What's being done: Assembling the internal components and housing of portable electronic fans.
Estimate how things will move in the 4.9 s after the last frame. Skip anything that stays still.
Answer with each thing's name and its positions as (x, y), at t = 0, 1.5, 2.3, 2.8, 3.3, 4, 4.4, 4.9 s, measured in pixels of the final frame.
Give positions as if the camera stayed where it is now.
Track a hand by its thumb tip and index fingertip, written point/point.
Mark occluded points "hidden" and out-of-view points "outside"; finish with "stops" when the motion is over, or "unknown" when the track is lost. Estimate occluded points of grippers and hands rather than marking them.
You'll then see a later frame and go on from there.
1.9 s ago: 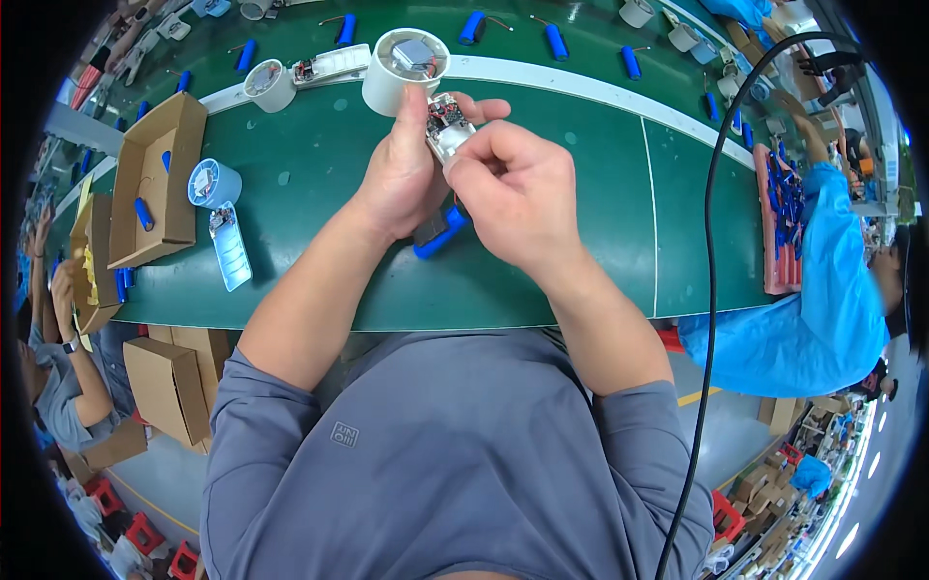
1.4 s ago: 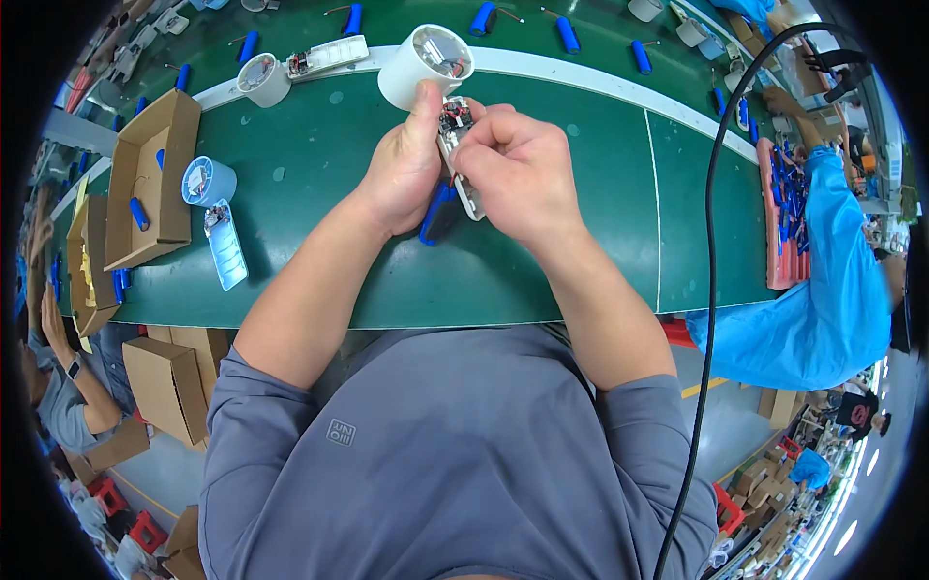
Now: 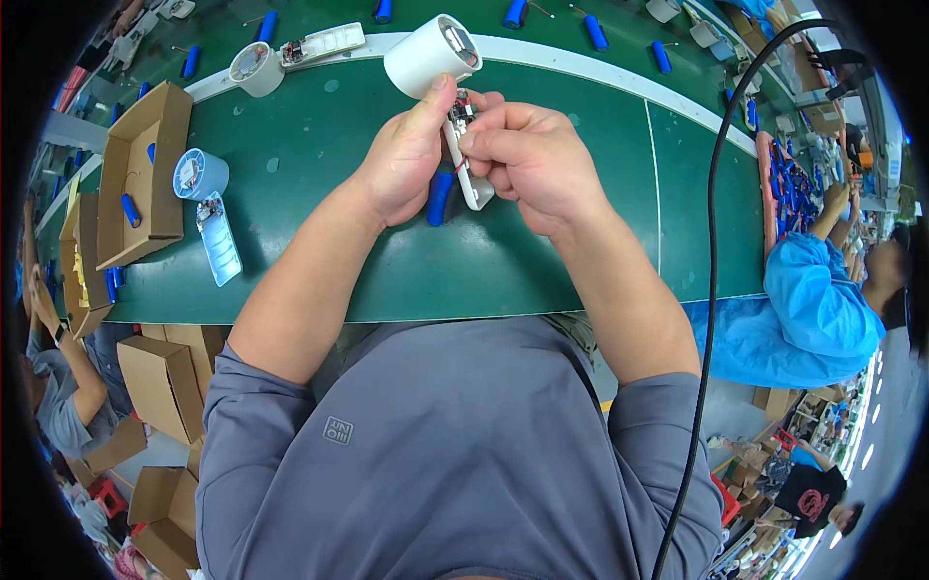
white handheld fan: (454, 104) (459, 83) (417, 93) (411, 92) (381, 84) (434, 84) (443, 88) (452, 92)
blue battery with wire: (438, 199) (453, 175) (442, 172) (441, 168) (450, 168) (465, 168) (460, 170) (462, 176)
left hand: (441, 72)/(492, 102) (476, 82)/(501, 90) (423, 80)/(450, 80) (401, 74)/(444, 71) (381, 80)/(420, 72) (429, 70)/(463, 75) (440, 74)/(471, 80) (462, 90)/(479, 92)
right hand: (467, 140)/(471, 146) (490, 130)/(488, 133) (796, 133)/(784, 132) (532, 135)/(535, 136) (453, 145)/(467, 142) (466, 123)/(464, 127) (470, 126)/(469, 142) (480, 123)/(473, 136)

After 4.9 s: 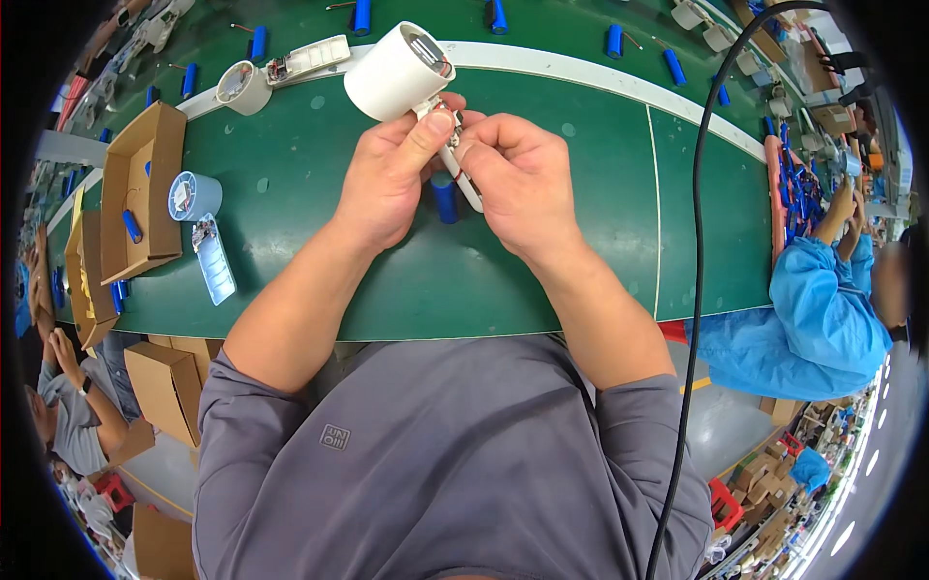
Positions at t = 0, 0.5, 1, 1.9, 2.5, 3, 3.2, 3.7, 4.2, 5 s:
white handheld fan: (433, 109) (383, 90) (370, 89) (392, 105) (397, 102) (426, 103) (440, 106) (526, 19) (560, 4) (560, 4)
blue battery with wire: (444, 197) (435, 164) (438, 185) (444, 143) (439, 158) (460, 161) (465, 164) (534, 36) (576, 20) (576, 20)
light blue handheld fan: (205, 232) (205, 232) (205, 232) (205, 232) (205, 232) (205, 232) (205, 232) (205, 232) (205, 232) (245, 185)
blue battery with wire: (496, 14) (496, 14) (496, 14) (496, 14) (496, 14) (496, 14) (496, 14) (496, 14) (491, 73) (484, 164)
left hand: (441, 108)/(463, 106) (368, 70)/(418, 70) (351, 75)/(400, 65) (395, 82)/(434, 92) (437, 102)/(448, 103) (458, 115)/(456, 120) (468, 127)/(465, 125) (456, 111)/(465, 113) (478, 157)/(474, 132) (287, 187)/(274, 175)
right hand: (462, 141)/(456, 154) (470, 143)/(483, 127) (441, 207)/(454, 175) (455, 170)/(465, 149) (444, 186)/(459, 162) (455, 189)/(464, 171) (457, 192)/(473, 180) (527, 59)/(530, 76) (576, 14)/(574, 13) (489, 106)/(482, 107)

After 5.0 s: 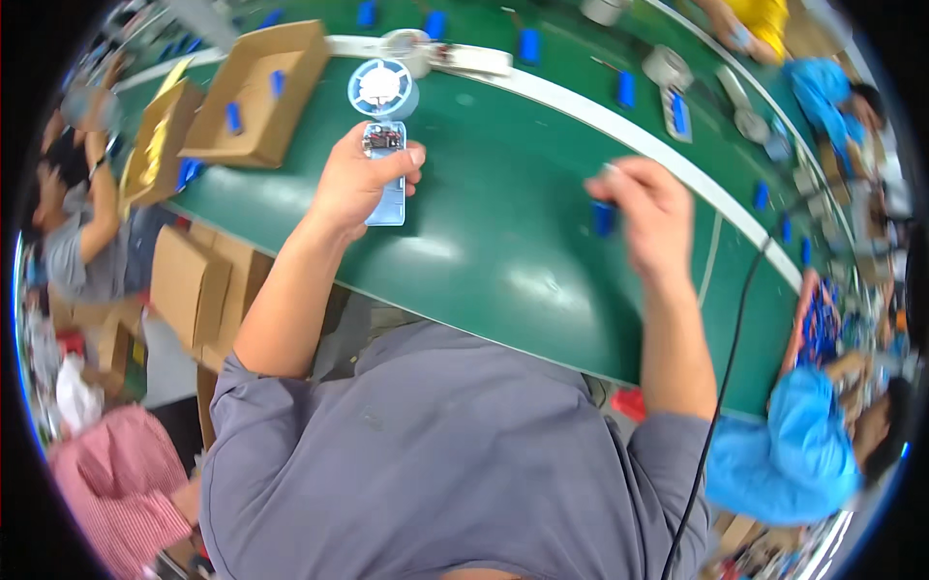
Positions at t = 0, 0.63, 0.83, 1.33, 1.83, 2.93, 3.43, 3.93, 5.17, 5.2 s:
light blue handheld fan: (383, 138) (562, 162) (558, 165) (568, 147) (579, 153) (575, 182) (573, 183) (575, 185) (575, 171) (575, 171)
blue battery with wire: (602, 216) (606, 247) (608, 258) hidden hidden (565, 245) (565, 243) (563, 240) (567, 245) (569, 245)
left hand: (420, 159)/(408, 143) (585, 186)/(577, 160) (583, 192)/(577, 163) (579, 159)/(593, 147) (563, 140)/(592, 146) (583, 160)/(583, 181) (582, 160)/(580, 184) (587, 166)/(583, 191) (580, 165)/(588, 174) (581, 166)/(588, 174)
right hand: (613, 172)/(606, 170) (590, 203)/(590, 206) (590, 207)/(591, 210) (592, 228)/(595, 233) (568, 215)/(571, 225) (578, 210)/(580, 219) (582, 210)/(584, 218) (582, 212)/(586, 216) (579, 203)/(576, 213) (579, 204)/(576, 213)

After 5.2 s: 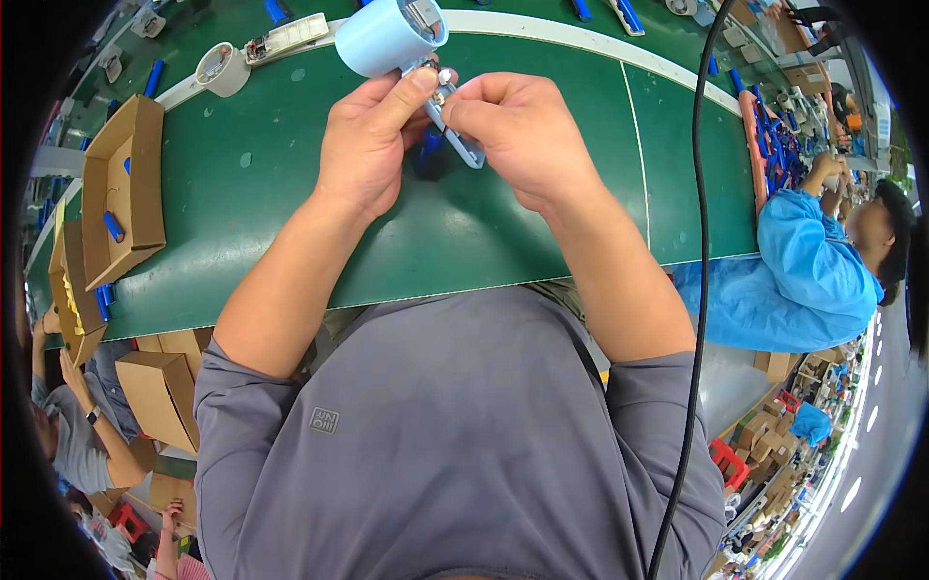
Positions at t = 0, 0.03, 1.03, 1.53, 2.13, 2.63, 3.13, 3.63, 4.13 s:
light blue handheld fan: (425, 78) (426, 78) (427, 93) (421, 86) (444, 92) (451, 96) (438, 89) (350, 48) (403, 76)
blue battery with wire: (430, 154) (433, 152) (431, 144) (420, 133) (432, 145) (448, 151) (443, 145) (394, 146) (421, 116)
left hand: (425, 68)/(444, 75) (427, 70)/(444, 75) (439, 71)/(454, 81) (407, 56)/(433, 69) (425, 64)/(455, 88) (443, 82)/(465, 92) (421, 68)/(452, 78) (342, 39)/(374, 33) (365, 53)/(422, 53)
right hand: (446, 108)/(448, 119) (447, 108)/(449, 120) (449, 95)/(453, 111) (450, 100)/(454, 104) (449, 111)/(460, 102) (462, 119)/(476, 121) (455, 102)/(462, 94) (424, 164)/(420, 157) (426, 143)/(441, 128)

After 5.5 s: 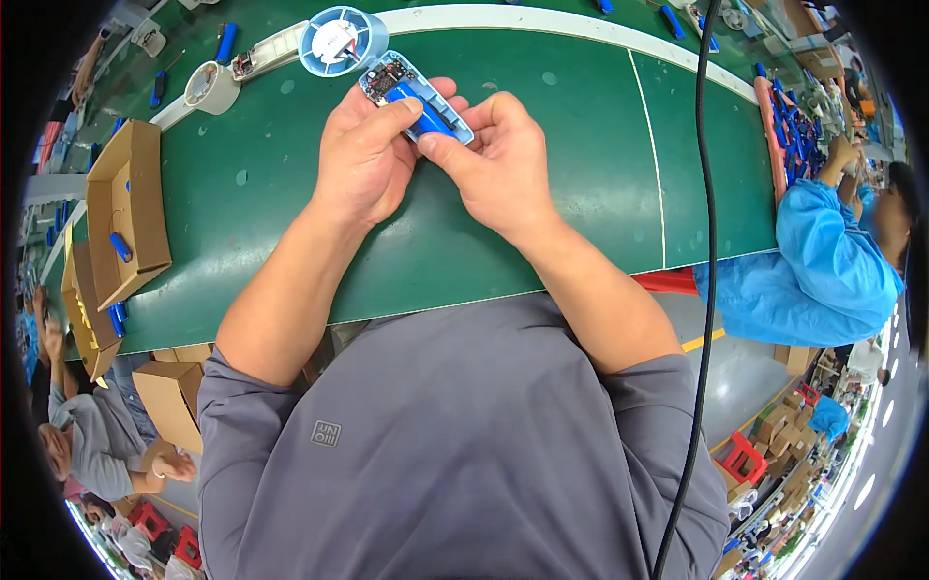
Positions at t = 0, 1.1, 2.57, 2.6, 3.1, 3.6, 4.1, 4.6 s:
light blue handheld fan: (385, 78) outside stops
blue battery with wire: (420, 115) outside stops
white handheld fan: (244, 68) (236, 73) (316, 64) (322, 64) (370, 87) (351, 70) (392, 73) (403, 81)
blue battery with wire: hidden outside (422, 80) (428, 90) (453, 157) (429, 157) (402, 159) (409, 157)
left hand: (414, 98)/(420, 73) (480, 127)/(488, 104) (355, 54)/(353, 49) (357, 54)/(356, 49) (418, 94)/(410, 76) (327, 57)/(392, 43) (366, 51)/(419, 51) (385, 55)/(429, 66)
right hand: (421, 141)/(458, 132) (282, 46)/(273, 18) (398, 38)/(402, 53) (399, 53)/(403, 68) (430, 116)/(431, 131) (426, 141)/(426, 145) (419, 98)/(419, 111) (427, 100)/(425, 109)

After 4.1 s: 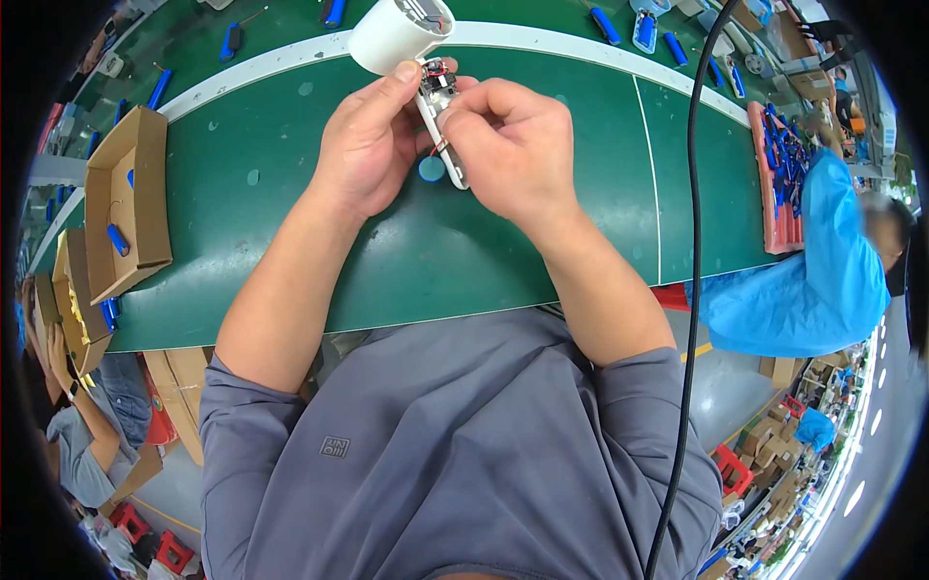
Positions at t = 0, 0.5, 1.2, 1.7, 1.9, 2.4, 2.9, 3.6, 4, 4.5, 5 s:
white handheld fan: (431, 83) (439, 92) (445, 92) (396, 70) (367, 65) (368, 58) (379, 65) (407, 71) (425, 77) outside outside
blue battery with wire: (431, 168) (435, 167) (436, 166) (421, 137) (396, 120) (429, 115) (418, 103) (440, 116) (449, 116) outside outside
left hand: (403, 59)/(451, 64) (419, 64)/(457, 79) (435, 69)/(460, 83) (379, 50)/(415, 52) (328, 60)/(378, 48) (356, 57)/(390, 45) (374, 84)/(413, 55) (430, 93)/(430, 74) (434, 99)/(433, 89) (462, 128)/(458, 114) (443, 137)/(440, 115)
right hand: (452, 110)/(450, 123) (456, 112)/(452, 122) (454, 113)/(453, 118) (457, 88)/(466, 78) (430, 143)/(457, 105) (445, 143)/(448, 144) (431, 129)/(444, 137) (433, 148)/(453, 129) (441, 142)/(467, 142) outside/(565, 26) (599, 129)/(586, 110)

